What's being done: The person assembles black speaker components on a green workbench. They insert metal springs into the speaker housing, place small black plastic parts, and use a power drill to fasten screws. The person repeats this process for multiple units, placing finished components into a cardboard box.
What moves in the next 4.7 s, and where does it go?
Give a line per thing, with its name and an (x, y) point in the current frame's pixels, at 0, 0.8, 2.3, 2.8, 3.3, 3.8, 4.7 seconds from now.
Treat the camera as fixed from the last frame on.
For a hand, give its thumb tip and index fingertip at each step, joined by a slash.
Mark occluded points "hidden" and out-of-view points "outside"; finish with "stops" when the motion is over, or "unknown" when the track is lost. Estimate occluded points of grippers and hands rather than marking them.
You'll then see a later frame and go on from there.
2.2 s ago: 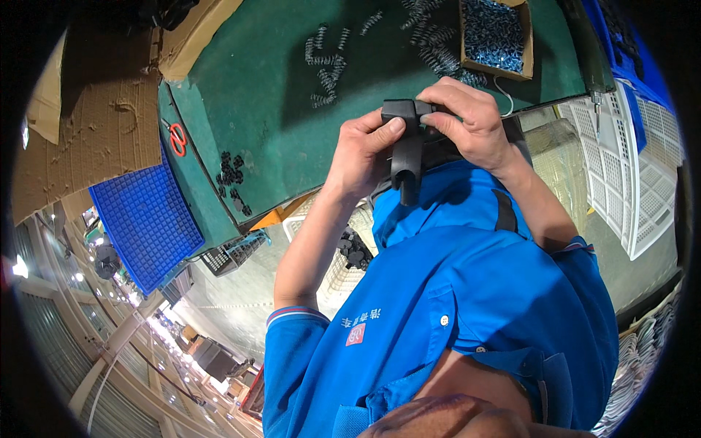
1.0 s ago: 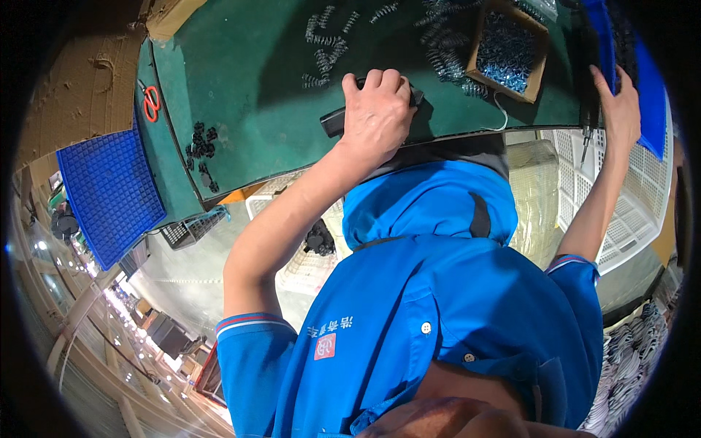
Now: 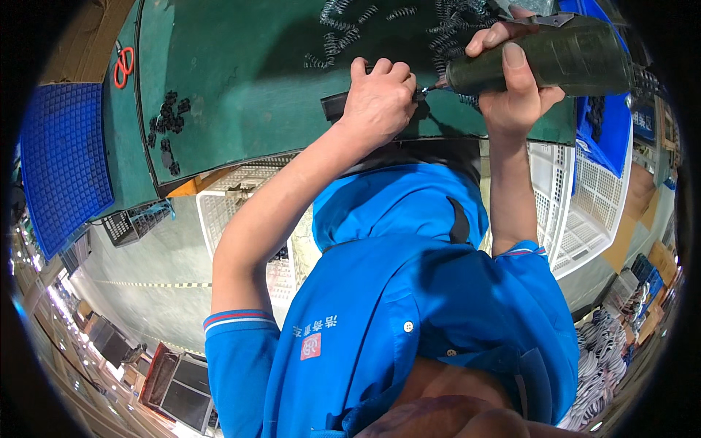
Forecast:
dark green electric screwdriver: (537, 61) (526, 82) (561, 91) stops
black plastic speaker housing: hidden hidden hidden hidden outside (417, 104) (429, 106)
right hand: (515, 48)/(530, 11) (446, 86)/(453, 33) (499, 83)/(498, 71) (501, 84)/(501, 78) (502, 71)/(505, 59) (566, 133)/(569, 128) (536, 163)/(540, 158)

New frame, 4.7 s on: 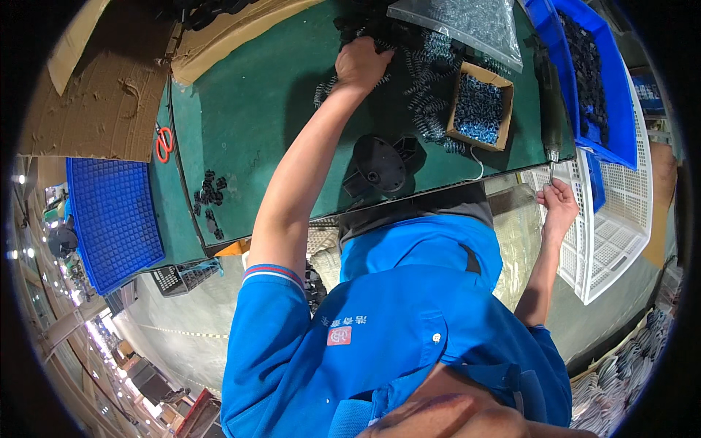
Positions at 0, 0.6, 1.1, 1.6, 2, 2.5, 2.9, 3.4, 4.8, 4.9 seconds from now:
black plastic speaker housing: (380, 166) (380, 166) (380, 166) (380, 166) (380, 166) (380, 166) (380, 166) (387, 184) (402, 177) (403, 178)
small black plastic cap: hidden hidden (352, 83) (353, 102) (391, 127) (391, 137) (398, 146) (415, 162) (407, 142) (408, 141)
metal coil spring: hidden hidden (380, 75) (376, 104) (403, 121) (418, 134) (412, 144) hidden hidden hidden
left hand: (391, 56)/(371, 51) (378, 52)/(380, 41) (377, 82)/(375, 78) (378, 100)/(374, 98) (401, 129)/(397, 114) (406, 144)/(386, 105) (412, 157)/(384, 95) (418, 179)/(411, 107) (393, 160)/(389, 141) (390, 158)/(388, 141)
right hand: (546, 186)/(550, 179) (548, 186)/(552, 181) (482, 131)/(484, 107) (409, 94)/(416, 83) (402, 134)/(403, 113) (422, 139)/(423, 133) (416, 153)/(417, 132) (414, 174)/(411, 156) (403, 147)/(412, 135) (404, 146)/(413, 135)

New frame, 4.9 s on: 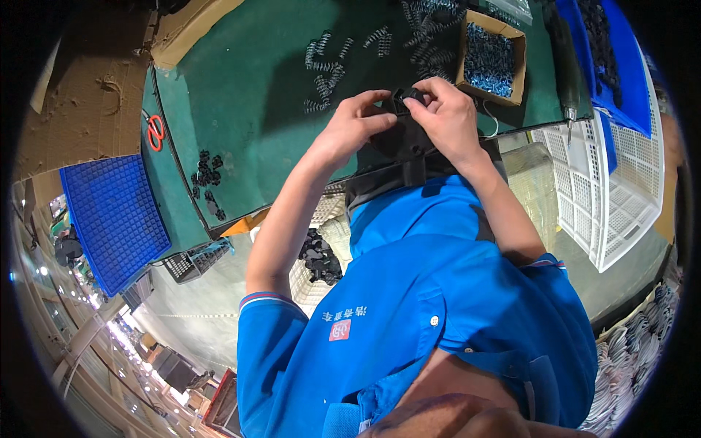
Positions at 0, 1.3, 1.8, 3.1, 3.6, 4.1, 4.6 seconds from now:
dark green electric screwdriver: (566, 71) (566, 71) (566, 71) (566, 71) (566, 71) (563, 54) (559, 57)
black plastic speaker housing: (410, 137) (396, 151) (390, 152) (372, 135) (383, 136) (375, 133) (370, 136)
small black plastic cap: (412, 97) (412, 96) (407, 94) (398, 105) (405, 110) (411, 109) (416, 110)
left hand: (394, 116)/(391, 99) (368, 103)/(402, 103) (365, 105)/(398, 102) (398, 122)/(391, 96) (406, 129)/(399, 105) (408, 126)/(406, 100) (411, 125)/(409, 103)
right hand: (408, 102)/(417, 91) (399, 98)/(405, 93) (396, 99)/(403, 90) (412, 121)/(410, 112) (421, 117)/(414, 109) (545, 67)/(571, 66) (539, 57)/(528, 30)

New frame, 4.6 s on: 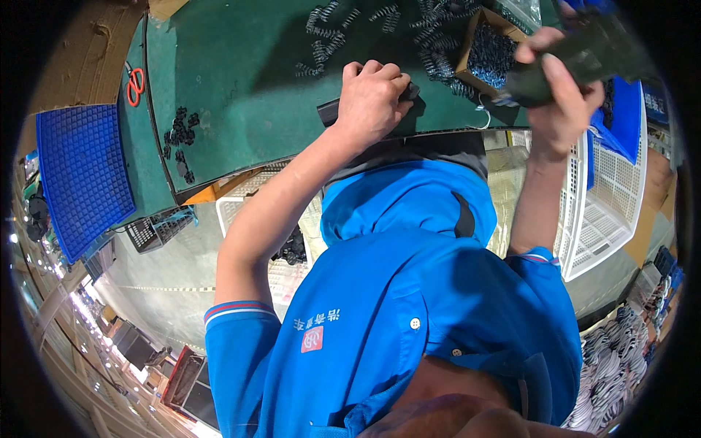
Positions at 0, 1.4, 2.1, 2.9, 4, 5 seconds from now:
dark green electric screwdriver: (575, 62) (510, 32) (576, 80) stops
black plastic speaker housing: hidden hidden hidden outside (400, 85) (400, 85)
left hand: (403, 105)/(405, 84) (410, 108)/(409, 91) (250, 200)/(236, 182) outside outside outside
right hand: (552, 61)/(545, 35) (460, 69)/outside (514, 54)/(515, 50) (524, 72)/(524, 64) (567, 159)/(575, 150) (572, 152)/(572, 144)

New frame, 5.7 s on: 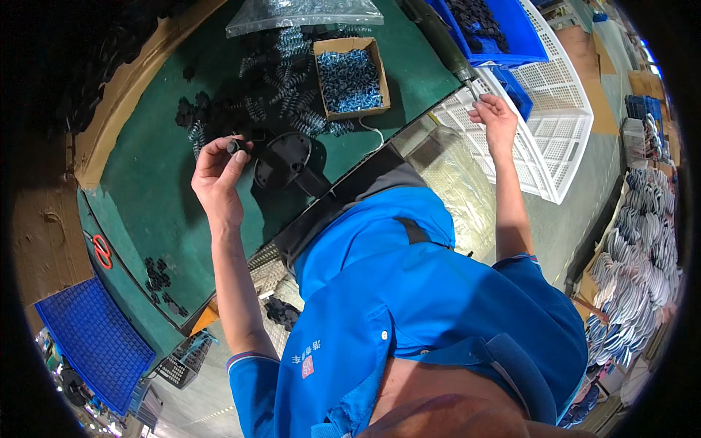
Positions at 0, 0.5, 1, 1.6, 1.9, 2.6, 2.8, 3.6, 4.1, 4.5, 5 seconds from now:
black plastic speaker housing: (287, 162) (287, 162) (287, 162) (287, 162) (287, 162) (287, 162) (287, 162) (284, 174) (277, 194) (272, 190) (267, 198)
small black plastic cap: (235, 147) (239, 153) (240, 145) (240, 136) (241, 142) (267, 143) (271, 115) (265, 138) (275, 157) (281, 160) (289, 159)
metal coil spring: hidden hidden hidden (258, 120) (260, 131) (256, 139) (256, 139) hidden hidden hidden hidden
left hand: (239, 153)/(232, 141) (244, 156)/(235, 139) (233, 106)/(234, 98) (261, 129)/(256, 119) (259, 140)/(245, 117) (274, 162)/(218, 133) (269, 160)/(237, 144) (262, 165)/(266, 147) (264, 182)/(256, 156) (289, 173)/(271, 157) (288, 177)/(275, 165)
right hand: (477, 103)/(478, 95) (482, 98)/(481, 92) (483, 99)/(481, 92) (485, 84)/(486, 72) (376, 90)/(368, 73) (275, 146)/(264, 127) (277, 120)/(268, 103) (272, 145)/(262, 130) (282, 166)/(269, 152) (302, 158)/(292, 153) (317, 146)/(303, 120)

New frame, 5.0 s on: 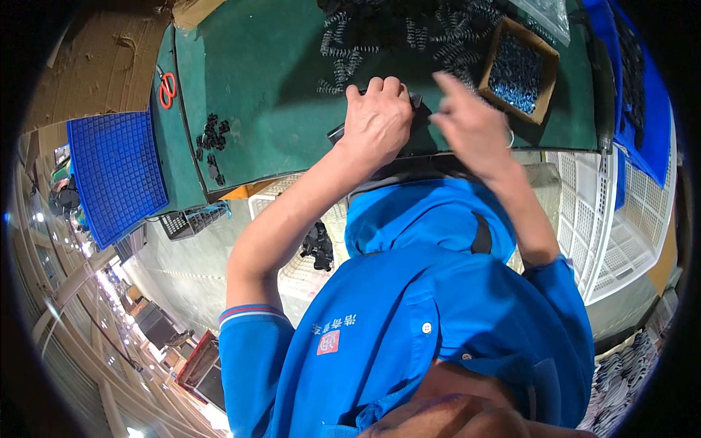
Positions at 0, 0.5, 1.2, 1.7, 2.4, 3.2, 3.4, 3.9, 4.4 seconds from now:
dark green electric screwdriver: (603, 99) (608, 73) (518, 48) (485, 48) (480, 53) (575, 75) (585, 79) (600, 86) (600, 86)
black plastic speaker housing: (372, 123) (376, 120) (383, 121) (383, 122) (395, 122) (287, 196) (277, 235) hidden hidden
left hand: (404, 116)/(398, 98) (409, 114)/(405, 89) (418, 113)/(412, 92) (418, 113)/(412, 93) (422, 113)/(418, 103) (297, 182)/(292, 185) (293, 213)/(278, 210) (325, 136)/(311, 118) (331, 129)/(326, 113)
right hand: (452, 108)/(454, 76) (595, 75)/(610, 75) (515, 35)/outside (470, 45)/outside (441, 83)/(426, 11) (536, 38)/(539, 30) (538, 45)/(542, 41) (551, 62)/(555, 66) (604, 151)/(606, 153)

